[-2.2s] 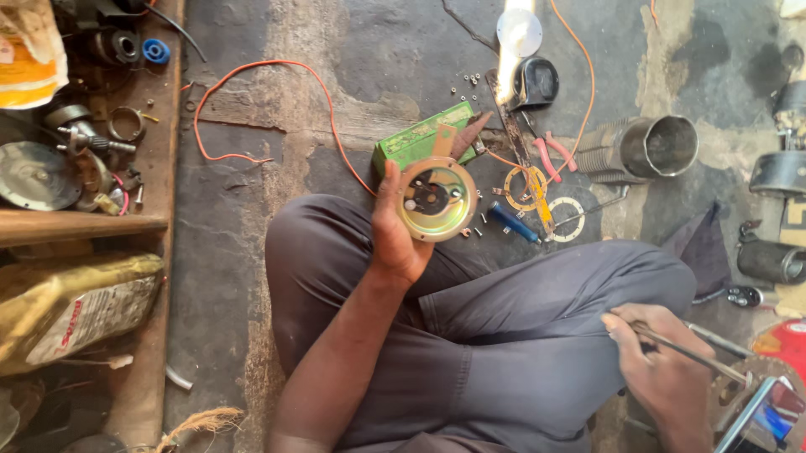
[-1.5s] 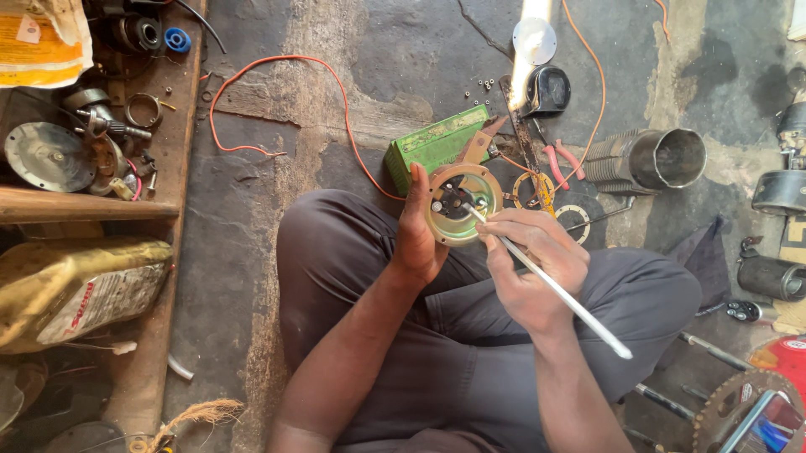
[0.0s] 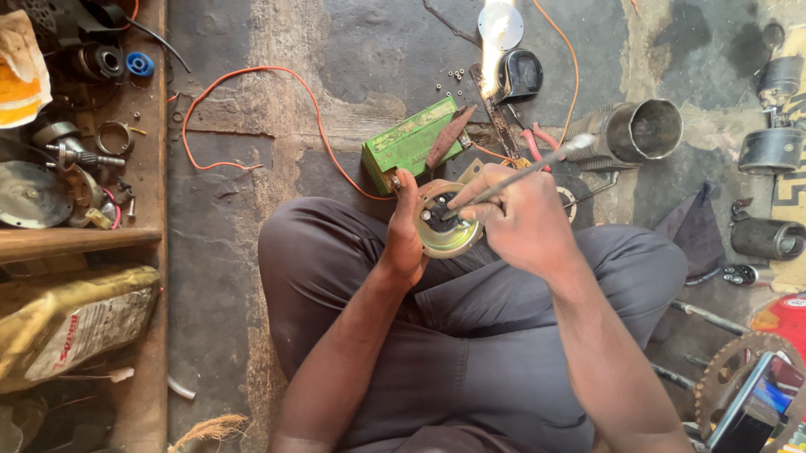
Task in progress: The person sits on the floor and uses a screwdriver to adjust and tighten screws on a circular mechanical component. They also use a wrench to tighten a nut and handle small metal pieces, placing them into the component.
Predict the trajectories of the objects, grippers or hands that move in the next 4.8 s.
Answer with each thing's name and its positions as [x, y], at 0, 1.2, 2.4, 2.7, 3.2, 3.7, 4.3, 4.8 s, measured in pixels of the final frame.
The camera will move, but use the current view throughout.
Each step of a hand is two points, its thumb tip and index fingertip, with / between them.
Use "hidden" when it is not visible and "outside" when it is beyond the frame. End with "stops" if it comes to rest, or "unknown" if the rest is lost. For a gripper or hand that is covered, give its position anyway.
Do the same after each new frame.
round brass horn housing with bracket: [448, 219] [439, 211] [416, 209] [422, 208] [423, 212] [438, 216] stops
long thin metal file: [516, 177] [580, 291] [573, 271] [585, 286] [587, 302] [518, 312] [461, 300] [508, 280]
left hand: [399, 174]/[459, 189] [362, 172]/[451, 175] [344, 174]/[434, 150] [349, 176]/[445, 158] [350, 172]/[443, 158] [367, 179]/[453, 178] [377, 186]/[440, 172] [373, 184]/[444, 180]
right hand: [471, 212]/[463, 200] [529, 266]/[534, 257] [530, 247]/[535, 239] [536, 259]/[540, 252] [539, 259]/[544, 261] [469, 266]/[489, 264] [437, 251]/[446, 251] [461, 245]/[473, 238]

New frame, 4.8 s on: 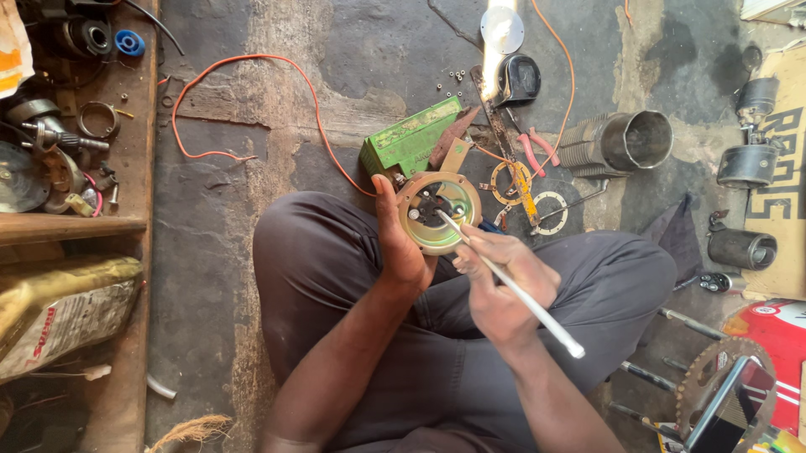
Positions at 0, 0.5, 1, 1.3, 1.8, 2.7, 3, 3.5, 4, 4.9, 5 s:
round brass horn housing with bracket: [438, 213] [446, 219] [453, 227] [451, 223] [445, 213] [437, 232] [433, 228] [431, 223] [403, 208] [456, 226] [468, 239]
long thin metal file: [509, 282] [548, 223] [536, 200] [513, 227] [483, 309] [594, 295] [598, 296] [605, 267] [747, 238] [752, 324] [739, 342]
dark grey cloth rag: [678, 237] [678, 237] [678, 237] [678, 237] [678, 237] [678, 237] [678, 237] [678, 237] [678, 237] [677, 325] [661, 323]
left hand: [371, 182]/[443, 180] [381, 179]/[459, 192] [402, 179]/[471, 203] [399, 172]/[467, 197] [381, 166]/[457, 177] [352, 177]/[469, 157] [350, 170]/[475, 169] [347, 167]/[468, 171] [318, 170]/[431, 142] [384, 169]/[492, 179] [399, 183]/[505, 199]
right hand: [462, 246]/[474, 240] [489, 215]/[485, 209] [481, 218]/[474, 213] [502, 229]/[472, 224] [467, 278]/[466, 273] [562, 276]/[576, 288] [564, 277]/[579, 285] [579, 260]/[596, 252] [732, 226]/[728, 225] [717, 322]/[705, 313] [683, 330]/[684, 323]

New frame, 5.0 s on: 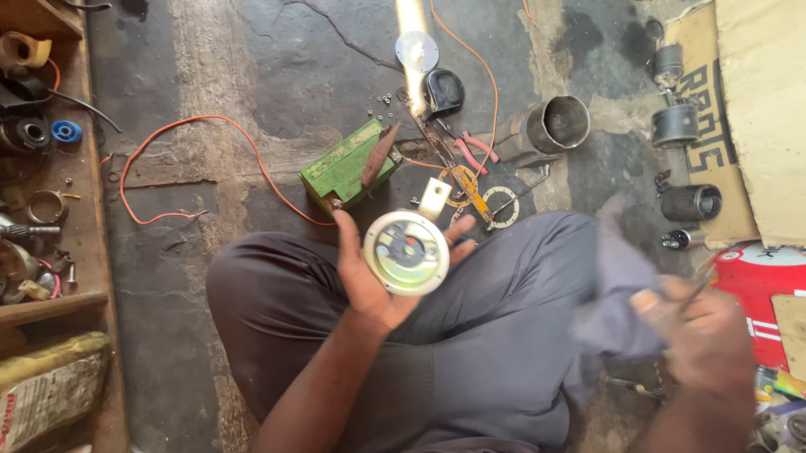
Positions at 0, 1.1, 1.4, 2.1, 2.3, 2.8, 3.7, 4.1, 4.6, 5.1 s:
round brass horn housing with bracket: [405, 253] [422, 291] [423, 283] [460, 318] [453, 320] [371, 274] [365, 237] [353, 226] [364, 224] [361, 227]
long thin metal file: [693, 297] hidden hidden [520, 333] hidden hidden [603, 273] [441, 248] [427, 254] [397, 284]
dark grey cloth rag: [620, 296] [517, 301] [502, 301] [536, 303] [522, 301] [682, 390] [486, 377] stops
left hand: [331, 215]/[429, 209] [352, 249]/[437, 266] [353, 239]/[438, 249] [377, 261]/[486, 294] [370, 260]/[479, 288] [284, 250]/[376, 229] [297, 218]/[372, 204] [290, 216]/[353, 193] [306, 215]/[362, 193] [292, 219]/[367, 200]
right hand: [640, 298]/[643, 291] [506, 241]/[511, 254] [491, 282]/[500, 281] [496, 308]/[515, 304] [499, 284]/[521, 287] [657, 351]/[673, 339] [569, 266]/[540, 254] [399, 247]/[402, 236] [392, 244]/[394, 236] [382, 263]/[373, 249]

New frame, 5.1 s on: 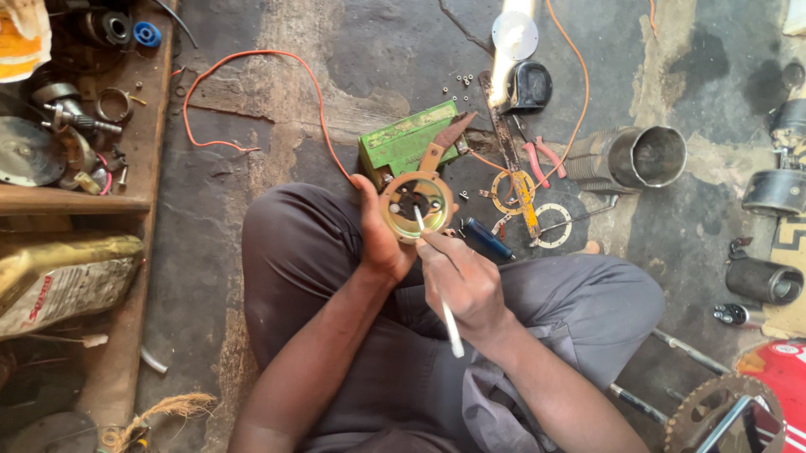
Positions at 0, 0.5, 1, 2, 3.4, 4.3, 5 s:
round brass horn housing with bracket: [417, 206] [425, 215] [428, 225] [413, 209] [447, 234] [427, 215] [421, 213]
long thin metal file: [438, 281] [504, 237] [494, 195] [519, 240] [569, 232] [473, 290] [465, 289]
left hand: [352, 180]/[431, 180] [370, 178]/[439, 184] [386, 185]/[444, 199] [349, 177]/[423, 173] [390, 264]/[467, 201] [367, 186]/[431, 177] [366, 189]/[426, 179]
right hand: [429, 254]/[425, 239] [463, 228]/[459, 216] [463, 207]/[461, 203] [483, 240]/[493, 232] [552, 241]/[556, 228] [422, 268]/[457, 263] [415, 261]/[433, 238]

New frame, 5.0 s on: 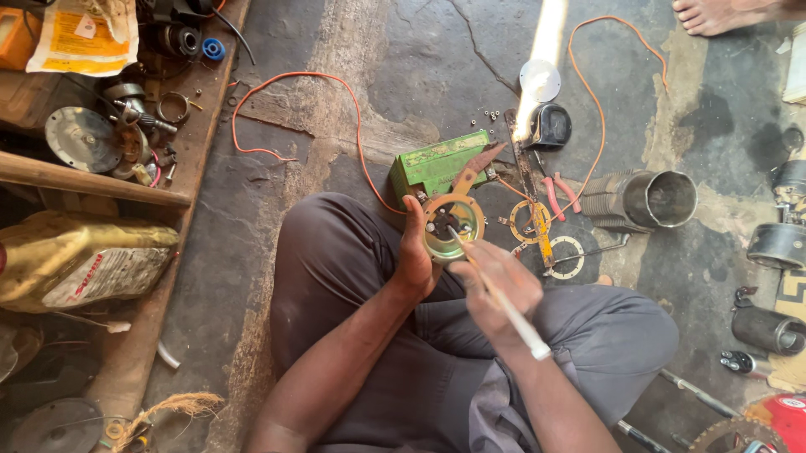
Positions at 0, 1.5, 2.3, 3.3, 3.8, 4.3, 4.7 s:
long thin metal file: [496, 292] [455, 300] [546, 251] [510, 385] [473, 426] [584, 407] [530, 279]
left hand: [403, 199]/[457, 197] [408, 203]/[459, 213] [392, 186]/[457, 196] [387, 185]/[451, 190] [389, 188]/[452, 193] [401, 190]/[467, 202] [407, 194]/[467, 205]
right hand: [450, 263]/[469, 244] [459, 273]/[452, 259] [513, 241]/[529, 244] [496, 426]/[503, 421] [456, 450]/[455, 444] [549, 439]/[545, 424] [492, 254]/[498, 255]

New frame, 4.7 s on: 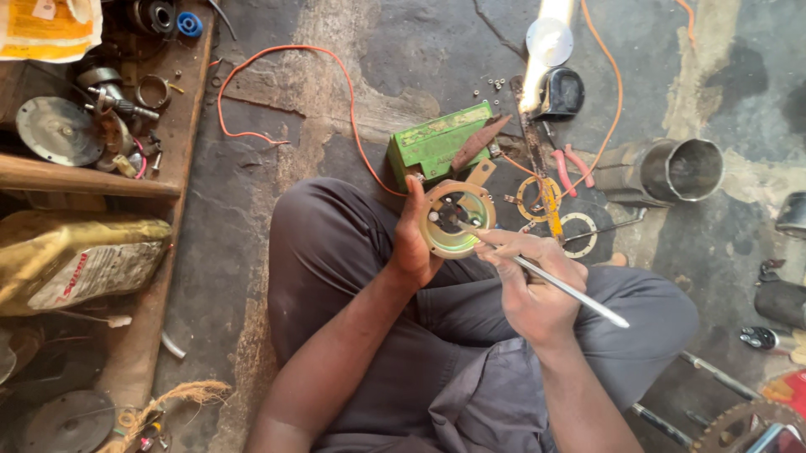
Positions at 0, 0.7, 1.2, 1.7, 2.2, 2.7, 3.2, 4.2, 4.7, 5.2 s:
round brass horn housing with bracket: [457, 219] [462, 222] [457, 216] [454, 215] [447, 212] [440, 209] [430, 195] [424, 197] [418, 197] [457, 212]
long thin metal file: [542, 273] [518, 287] [564, 283] outside [494, 397] [751, 391] [528, 220] [496, 226] [501, 223] [487, 215]
left hand: [406, 178]/[472, 187] [414, 180]/[475, 194] [410, 179]/[468, 188] [400, 174]/[469, 182] [391, 172]/[459, 177] [384, 173]/[445, 170] [379, 165]/[429, 157] [394, 177]/[431, 158] [390, 165]/[421, 162] [478, 226]/[480, 218]
right hand: [499, 246]/[506, 247] [482, 251]/[492, 255] [506, 264]/[528, 259] outside [459, 410]/[467, 407] [704, 357]/[708, 368] [557, 241]/[551, 230] [495, 251]/[505, 239] [503, 254]/[518, 237] [474, 246]/[505, 232]

